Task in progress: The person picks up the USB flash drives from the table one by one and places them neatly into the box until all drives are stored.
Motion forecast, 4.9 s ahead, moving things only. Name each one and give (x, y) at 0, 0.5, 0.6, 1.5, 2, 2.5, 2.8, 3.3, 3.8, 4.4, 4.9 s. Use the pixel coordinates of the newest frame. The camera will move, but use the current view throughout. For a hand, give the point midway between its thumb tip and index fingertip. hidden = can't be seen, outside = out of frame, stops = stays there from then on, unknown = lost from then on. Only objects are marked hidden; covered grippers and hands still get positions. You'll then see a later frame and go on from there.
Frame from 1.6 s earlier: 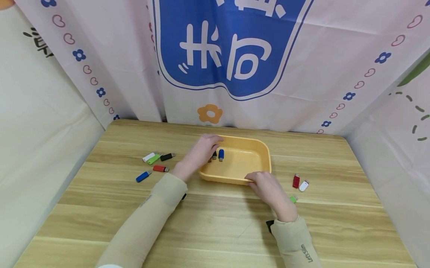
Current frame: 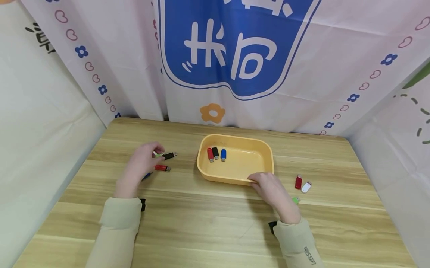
blue USB flash drive: (147, 176) (147, 176) (145, 176) (147, 174) (152, 169) (157, 160) (162, 154) (176, 148) (189, 149) (204, 148) (216, 149)
left hand: (158, 154) (147, 167) (145, 170) (143, 173) (148, 172) (155, 160) (160, 154) (173, 148) (187, 149) (203, 150) (214, 151)

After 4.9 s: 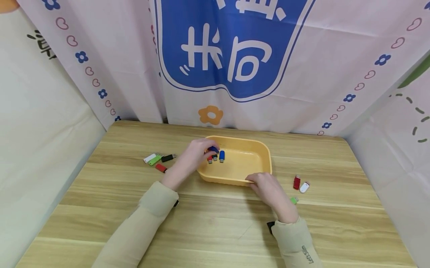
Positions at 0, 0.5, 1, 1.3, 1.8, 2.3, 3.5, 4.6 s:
blue USB flash drive: (214, 150) (222, 153) (226, 156) (228, 158) (228, 158) (229, 157) (227, 158) (225, 158)
left hand: (212, 152) (219, 155) (223, 158) (224, 160) (225, 161) (226, 157) (222, 158) (222, 158)

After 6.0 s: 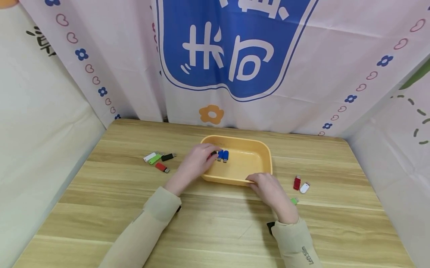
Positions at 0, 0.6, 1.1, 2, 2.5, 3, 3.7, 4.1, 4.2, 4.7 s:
red USB flash drive: (163, 167) (163, 167) (163, 167) (164, 168) (163, 167) (163, 170) (169, 157) (174, 152) (176, 149) (186, 149)
left hand: (213, 153) (186, 149) (172, 154) (162, 167) (160, 169) (158, 170) (166, 158) (172, 153) (174, 151) (185, 149)

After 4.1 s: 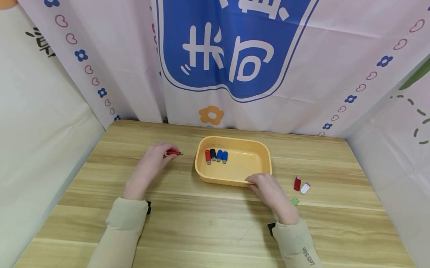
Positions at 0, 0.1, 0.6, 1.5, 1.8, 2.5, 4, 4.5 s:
red USB flash drive: (174, 153) (177, 150) (187, 150) (207, 152) (211, 154) (218, 154) (233, 157) (235, 158)
left hand: (172, 154) (174, 151) (185, 149) (205, 153) (208, 155) (216, 155) (226, 158) (227, 158)

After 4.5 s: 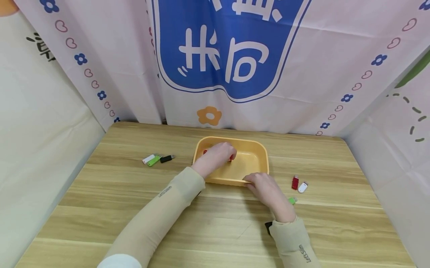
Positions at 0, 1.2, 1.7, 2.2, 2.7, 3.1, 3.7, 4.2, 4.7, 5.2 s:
left hand: (225, 157) (228, 154) (228, 156) (225, 160) (224, 160) (224, 159) (226, 156) (225, 158) (213, 150) (186, 139)

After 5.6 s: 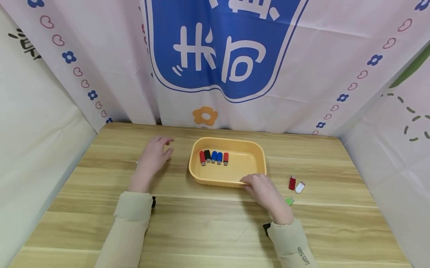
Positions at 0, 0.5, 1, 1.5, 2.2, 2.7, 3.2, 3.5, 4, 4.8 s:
black USB flash drive: (163, 159) (164, 159) (164, 159) (164, 162) (165, 160) (168, 150) (172, 147) (183, 148) (193, 148) (216, 154)
left hand: (167, 145) (161, 157) (160, 159) (159, 163) (159, 160) (166, 150) (171, 146) (182, 146) (191, 148) (213, 155)

